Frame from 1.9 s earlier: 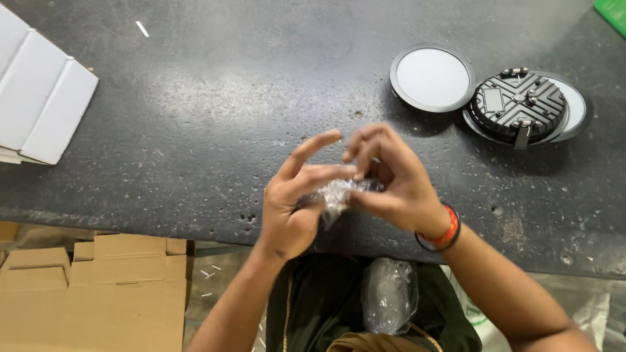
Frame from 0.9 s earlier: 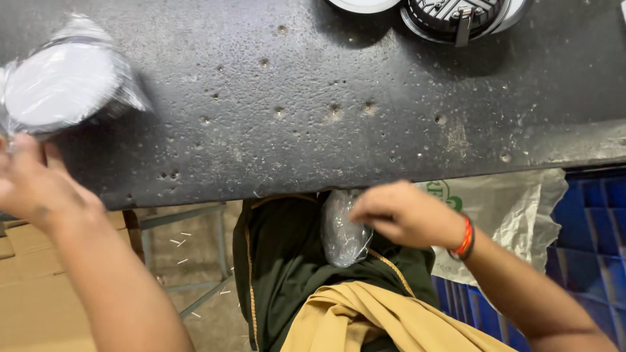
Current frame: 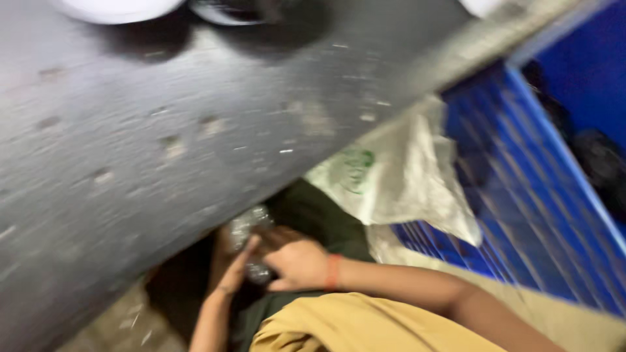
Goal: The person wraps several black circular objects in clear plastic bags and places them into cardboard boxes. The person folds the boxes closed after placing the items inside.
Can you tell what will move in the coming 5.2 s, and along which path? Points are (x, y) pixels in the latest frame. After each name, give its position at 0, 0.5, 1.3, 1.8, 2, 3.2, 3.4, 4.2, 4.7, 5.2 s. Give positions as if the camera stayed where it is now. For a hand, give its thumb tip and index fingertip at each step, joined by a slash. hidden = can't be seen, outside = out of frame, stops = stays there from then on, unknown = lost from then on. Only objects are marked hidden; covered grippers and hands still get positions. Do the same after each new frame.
clear plastic bag: (251, 242) (315, 241) (415, 287) (395, 306) (372, 287) (401, 246) (416, 232) (401, 233) (493, 251) (446, 217)
white woven sack with green logo: (396, 176) (390, 169) (469, 204) (454, 227) (447, 218) (416, 196) (429, 190) stops
left hand: (252, 237)/(237, 212) (289, 284)/(272, 214) (318, 307)/(344, 276) (305, 303)/(315, 298) (287, 310)/(307, 293) (352, 266)/(351, 229) (360, 261)/(359, 215) (327, 264)/(333, 203) (415, 236)/(425, 174) (413, 207)/(411, 184)
right hand: (267, 287)/(258, 246) (392, 185)/(404, 166) (330, 348)/(318, 332) outside/(294, 331) outside/(289, 316) (434, 171)/(437, 163) (424, 181)/(429, 174) (390, 246)/(389, 197) (534, 259)/(543, 233) (456, 231)/(456, 215)

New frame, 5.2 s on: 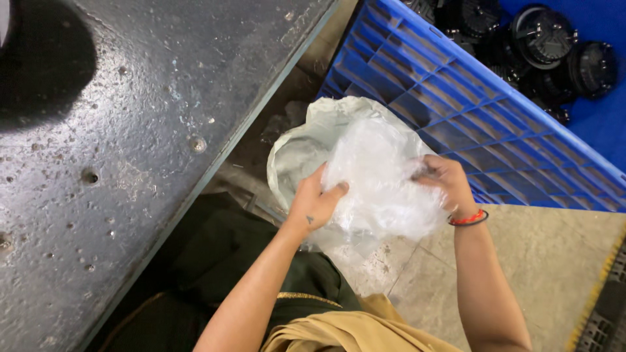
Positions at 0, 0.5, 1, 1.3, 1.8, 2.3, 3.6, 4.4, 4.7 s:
round black light with white face: outside outside outside outside outside outside outside (69, 147) (84, 257)
clear plastic bag: (381, 184) (355, 167) (350, 169) (353, 186) (345, 185) (349, 178) outside outside outside
left hand: (348, 184)/(340, 159) (334, 169)/(332, 168) (316, 177)/(306, 168) (300, 183)/(283, 172) (330, 169)/(330, 173) (301, 168)/(302, 173) outside (31, 230)/outside (28, 237)/(20, 241)
right hand: (413, 182)/(408, 164) (353, 216)/(362, 162) (387, 168)/(388, 180) (412, 178)/(419, 169) (339, 218)/(349, 177) (386, 176)/(391, 166) (46, 252)/(45, 231) (154, 129)/(112, 117) (164, 239)/(139, 227)

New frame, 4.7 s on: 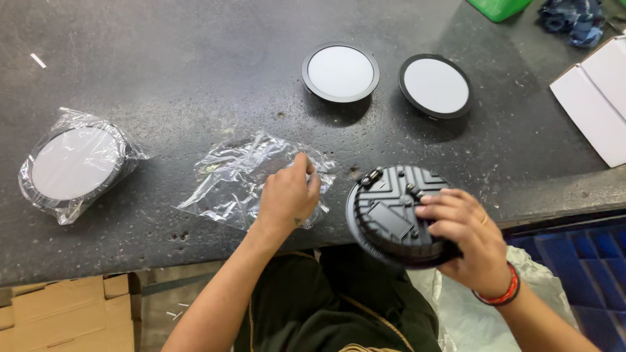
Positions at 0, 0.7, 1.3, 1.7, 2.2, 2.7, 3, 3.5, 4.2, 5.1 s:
round black light with white face: (403, 217) (330, 227) (246, 150) (230, 139) (242, 156) (270, 187) (270, 187) (291, 193) (287, 185) (142, 160)
clear plastic bag: (249, 182) (312, 170) (239, 145) (230, 134) (241, 163) (277, 209) (272, 205) (296, 177) (292, 183) (158, 144)
left hand: (315, 175)/(307, 173) (311, 221)/(298, 197) (245, 201)/(241, 203) (244, 179)/(233, 174) (232, 225)/(232, 223) (247, 284)/(254, 267) (255, 240)/(244, 208) (307, 225)/(285, 160) (279, 207)/(288, 183) (153, 175)/(133, 154)
right hand: (414, 243)/(432, 227) (358, 259)/(341, 241) (254, 182)/(244, 151) (250, 165)/(238, 140) (264, 190)/(262, 162) (358, 264)/(354, 237) (317, 229)/(304, 208) (310, 178)/(300, 164) (295, 186)/(298, 155) (371, 209)/(366, 198)

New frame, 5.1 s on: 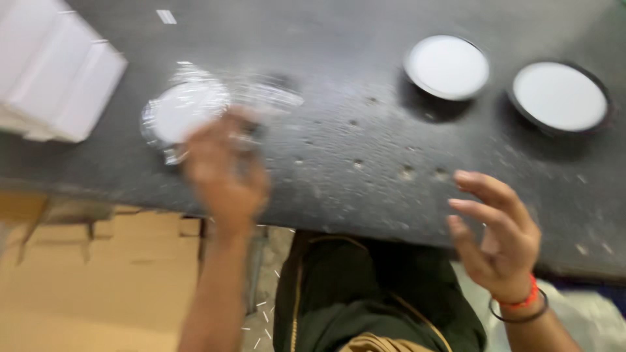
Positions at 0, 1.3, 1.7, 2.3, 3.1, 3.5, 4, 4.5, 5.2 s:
round black light with white face: (240, 122) hidden hidden hidden hidden hidden (159, 107) stops
round black light with white face: (559, 96) (559, 96) (559, 96) (559, 96) (559, 96) (559, 96) (559, 96) (552, 96) (480, 188)
clear plastic bag: (252, 110) hidden hidden hidden hidden hidden (147, 108) stops
clear plastic bag: hidden hidden hidden hidden outside (399, 199) (328, 139) (304, 160) (303, 158)
white woven sack with green logo: (543, 318) outside outside outside (564, 320) stops
left hand: (251, 138)/(239, 116) (520, 334)/(574, 342) (586, 322)/outside (568, 317)/outside outside/(544, 296) (357, 181)/(340, 145) (359, 141)/(343, 123) (384, 164)/(358, 144) (382, 177)/(368, 162)
right hand: (456, 218)/(456, 205) outside (473, 314)/(489, 326) (473, 274)/(480, 273) outside (463, 148)/(460, 164) (374, 158)/(379, 150) (491, 126)/(549, 95) (521, 195)/(505, 178)

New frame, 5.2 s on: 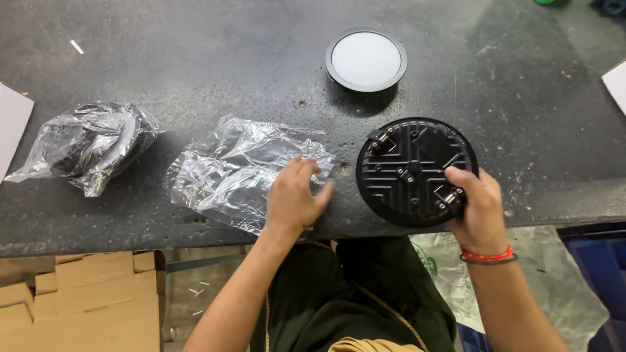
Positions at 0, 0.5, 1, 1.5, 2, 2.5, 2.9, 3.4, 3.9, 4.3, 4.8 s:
round black light with white face: (417, 172) (356, 217) (330, 168) (306, 138) (249, 100) stops
round black light with white face: (366, 60) (366, 60) (366, 60) (366, 60) (366, 60) (368, 61) (390, 98) (373, 164) (392, 227) (395, 223) (384, 197)
clear plastic bag: (249, 171) (270, 162) (322, 138) (296, 119) (246, 114) (248, 101) stops
clear plastic bag: hidden (239, 149) (239, 149) (239, 149) (239, 149) (239, 149) (244, 153) (259, 158) (368, 144) (367, 146) (419, 148)
left hand: (329, 177)/(313, 165) (327, 166)/(325, 169) (313, 178)/(293, 158) (284, 172)/(282, 161) (247, 165)/(244, 162) (327, 173)/(315, 157) (328, 152)/(316, 155) (321, 138)/(319, 135) (440, 222)/(458, 213) (393, 184)/(388, 169) (422, 223)/(427, 207)
right hand: (455, 172)/(440, 158) (369, 224)/(370, 202) (368, 196)/(363, 180) (305, 170)/(304, 144) (269, 133)/(259, 104) (391, 91)/(381, 58) (430, 83)/(429, 76) (413, 151)/(412, 141) (437, 222)/(435, 204) (413, 225)/(413, 199) (417, 219)/(429, 221)

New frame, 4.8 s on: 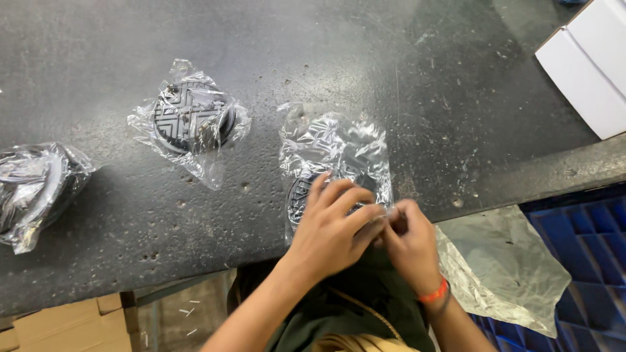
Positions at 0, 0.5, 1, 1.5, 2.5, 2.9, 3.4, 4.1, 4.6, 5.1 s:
round black light with white face: (193, 117) (193, 117) (193, 117) (193, 117) (193, 117) (193, 117) (193, 117) (234, 131) (286, 155) (286, 156)
round black light with white face: (333, 205) (327, 137) (320, 153) (320, 153) (342, 169) (344, 150) (283, 163) (72, 108) stops
clear plastic bag: (191, 122) (191, 122) (191, 122) (191, 122) (191, 122) (191, 122) (191, 122) (235, 142) (290, 180) (287, 173)
clear plastic bag: (335, 166) (320, 149) (313, 167) (323, 176) (358, 178) (347, 146) (269, 159) (69, 106) stops
left hand: (375, 224)/(377, 209) (295, 195)/(291, 191) (286, 217)/(289, 208) (292, 208)/(313, 173) (354, 173)/(365, 148) (349, 151)/(357, 136) (275, 160)/(250, 129) (257, 190)/(211, 153) (270, 223)/(266, 214) (266, 219)/(260, 212)
right hand: (378, 216)/(390, 216) (327, 170)/(322, 137) (340, 222)/(334, 192) (372, 208)/(360, 191) (391, 188)/(383, 169) (365, 148)/(364, 123) (343, 162)/(333, 148) (301, 146)/(304, 136) (383, 206)/(382, 199) (288, 201)/(287, 167)

